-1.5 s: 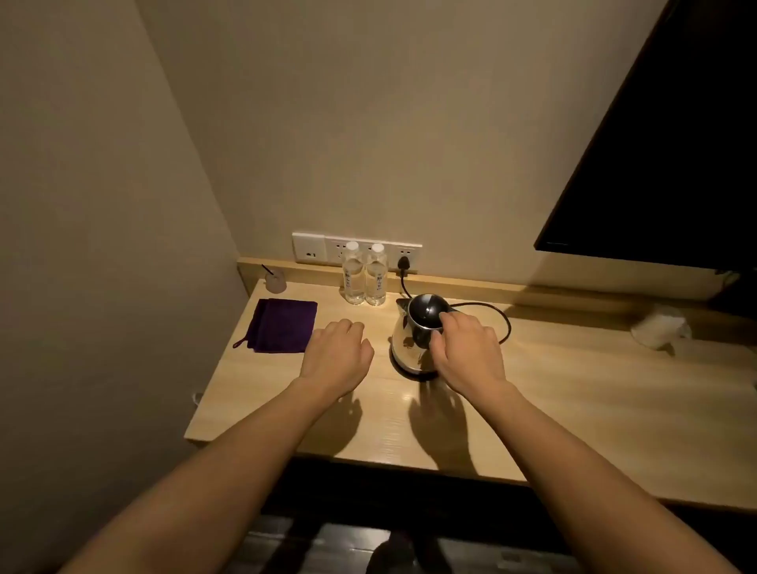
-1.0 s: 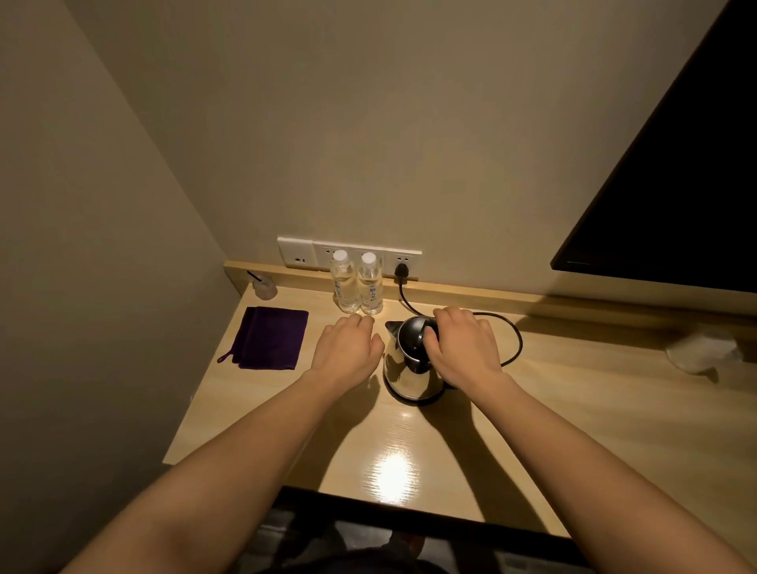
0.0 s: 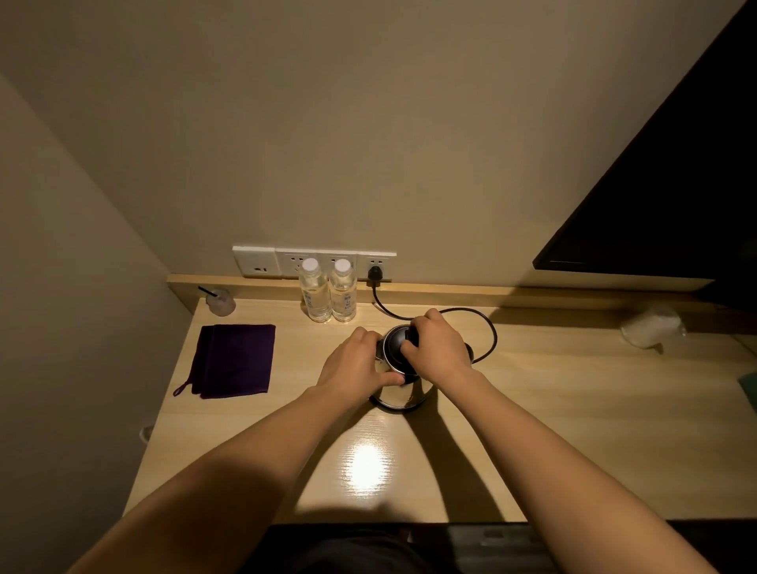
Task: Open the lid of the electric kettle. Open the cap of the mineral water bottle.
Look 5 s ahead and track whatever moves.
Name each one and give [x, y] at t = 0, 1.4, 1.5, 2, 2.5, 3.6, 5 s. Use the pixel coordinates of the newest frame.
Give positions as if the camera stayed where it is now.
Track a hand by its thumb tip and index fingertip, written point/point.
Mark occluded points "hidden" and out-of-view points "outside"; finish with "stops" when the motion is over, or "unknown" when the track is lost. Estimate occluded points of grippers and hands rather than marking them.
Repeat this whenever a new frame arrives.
black hinged kettle lid: [402, 348] [453, 337] stops
clear plastic water bottle: [315, 293] [317, 294] [314, 293] [282, 313] [286, 332] [294, 328] [298, 337]
white bottle cap: [310, 265] [315, 266] [310, 266] [270, 272] [281, 291] [281, 285] [247, 348]
left hand: [403, 375]/[381, 339] [313, 270]/[315, 258] [308, 273]/[308, 266] [277, 281]/[264, 273] [295, 293]/[273, 282] [283, 296]/[291, 275] [298, 368]/[297, 306]
right hand: [404, 337]/[412, 325] [378, 287]/[378, 270] [352, 294]/[352, 276] [270, 323]/[277, 276] [267, 334]/[280, 308] [272, 334]/[289, 298] [268, 344]/[290, 312]

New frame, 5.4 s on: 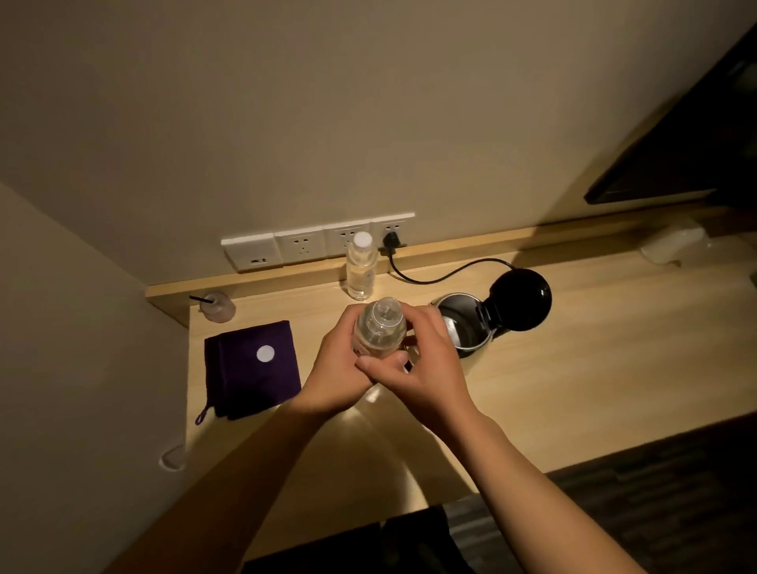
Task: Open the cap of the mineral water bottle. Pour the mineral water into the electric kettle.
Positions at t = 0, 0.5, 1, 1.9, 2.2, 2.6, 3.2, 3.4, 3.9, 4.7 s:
clear plastic water bottle: [377, 335] [412, 350] [404, 354] [386, 355] [381, 355] [381, 357] [379, 357] [379, 356] [377, 354] [373, 351]
left hand: [403, 356]/[388, 308] [436, 371]/[429, 326] [421, 372]/[415, 332] [404, 376]/[402, 351] [402, 373]/[399, 350] [402, 376]/[398, 354] [399, 374]/[396, 355] stops
right hand: [362, 360]/[385, 305] [457, 400]/[488, 373] [452, 393]/[488, 367] stops

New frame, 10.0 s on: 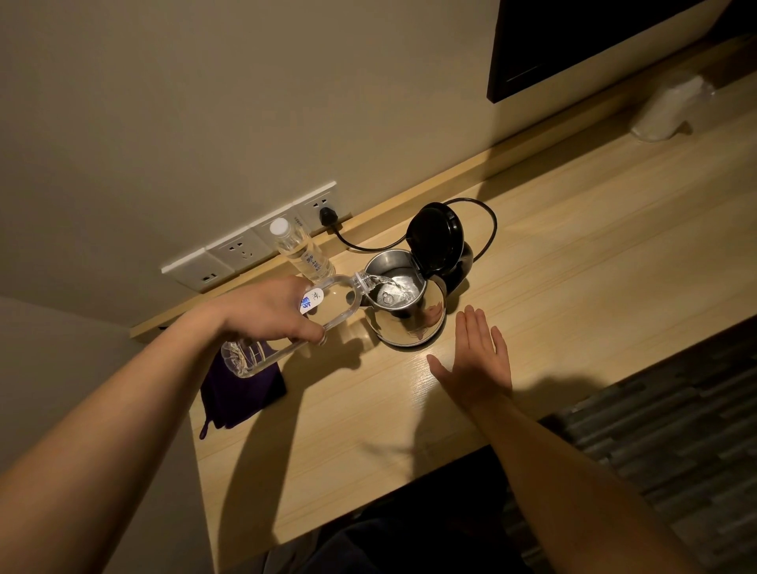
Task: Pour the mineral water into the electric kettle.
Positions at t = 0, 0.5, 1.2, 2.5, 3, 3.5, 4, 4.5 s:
clear plastic water bottle: [295, 322] [294, 320] [294, 316] [290, 311] [290, 307] [291, 302] [295, 291] [307, 272]
left hand: [325, 339]/[315, 324] [324, 335]/[315, 320] [326, 333]/[323, 311] [321, 329]/[307, 306] [320, 325]/[308, 292] [323, 322]/[311, 300] [323, 318]/[303, 302] [321, 304]/[310, 284]

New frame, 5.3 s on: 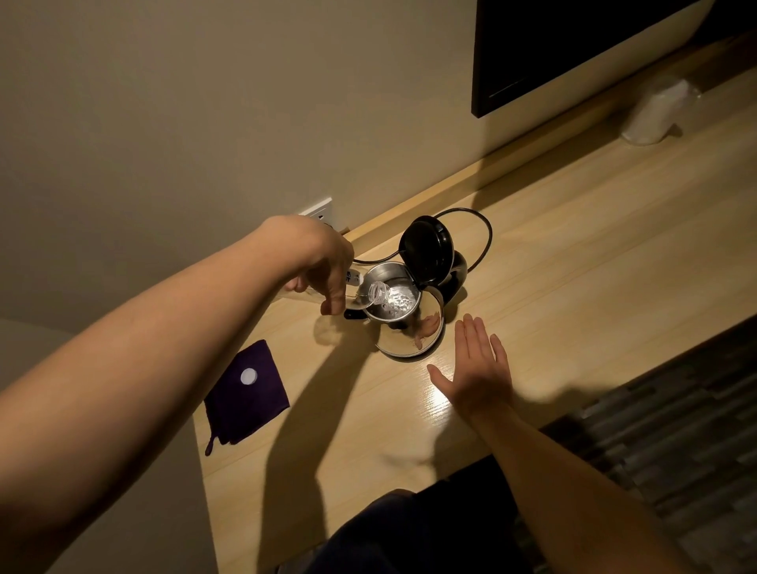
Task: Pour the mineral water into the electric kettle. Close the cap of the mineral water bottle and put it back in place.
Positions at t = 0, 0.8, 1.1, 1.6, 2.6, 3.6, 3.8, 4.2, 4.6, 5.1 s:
clear plastic water bottle: [324, 283] [290, 346] [297, 377] [264, 376] [269, 366] [240, 365] [236, 355] [233, 357] [165, 386] [223, 314]
white bottle cap: [248, 376] [248, 376] [248, 376] [248, 376] [203, 350] [201, 309] [194, 299] [180, 296] [135, 300] [199, 265]
left hand: [331, 313]/[317, 294] [319, 348]/[316, 344] [322, 372]/[309, 363] [293, 397]/[271, 378] [216, 347]/[205, 348] [206, 317]/[193, 292] [194, 308]/[194, 278] [185, 301]/[193, 285] [119, 287]/[168, 275] [258, 343]/[236, 305]
right hand: [435, 364]/[466, 325] [433, 360]/[462, 319] [387, 372]/[393, 358] [231, 389]/[260, 368] [241, 363]/[248, 333] [195, 359]/[216, 324] [196, 351]/[209, 316] [190, 348]/[189, 312] [112, 353]/[127, 362] [178, 322]/[189, 278]

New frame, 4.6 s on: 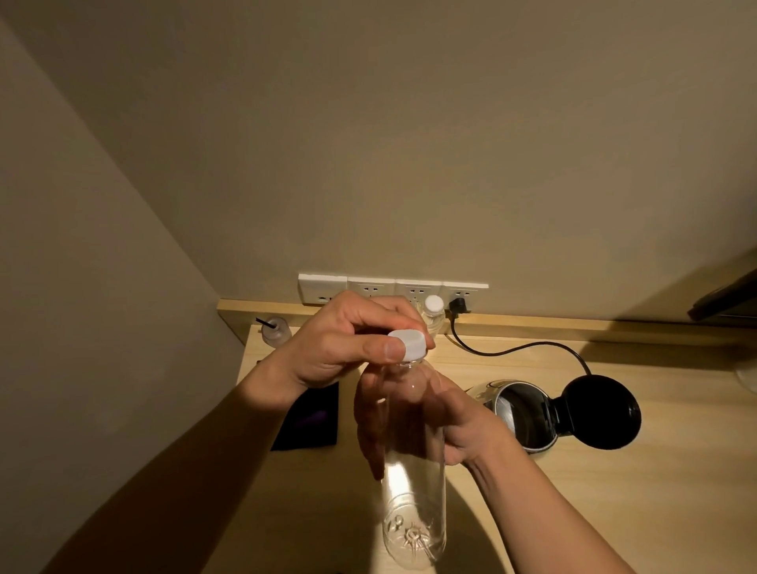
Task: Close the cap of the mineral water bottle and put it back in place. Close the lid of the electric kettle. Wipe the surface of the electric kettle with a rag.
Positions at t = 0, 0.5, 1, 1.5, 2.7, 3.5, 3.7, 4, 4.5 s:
black hinged kettle lid: [601, 412] [601, 412] [601, 412] [601, 412] [593, 410] [523, 413] [521, 414] [520, 414] [528, 415]
clear plastic water bottle: [412, 456] [389, 357] [378, 318] [383, 321] stops
white bottle cap: [407, 344] [394, 300] [389, 291] [388, 295] stops
left hand: [417, 335]/[438, 334] [400, 399]/[396, 350] [395, 349]/[379, 321] [392, 350]/[374, 318] [505, 461]/[489, 371] [505, 404]/[494, 384] [502, 405]/[492, 383] [497, 397]/[476, 370] [281, 384]/[259, 397]
right hand: [402, 406]/[353, 390] [366, 350]/[381, 307] [384, 299]/[392, 288] [377, 304]/[393, 293] [618, 460]/[605, 371] [524, 452]/[515, 375] [525, 454]/[512, 376] [515, 455]/[508, 371] [340, 389]/[351, 392]

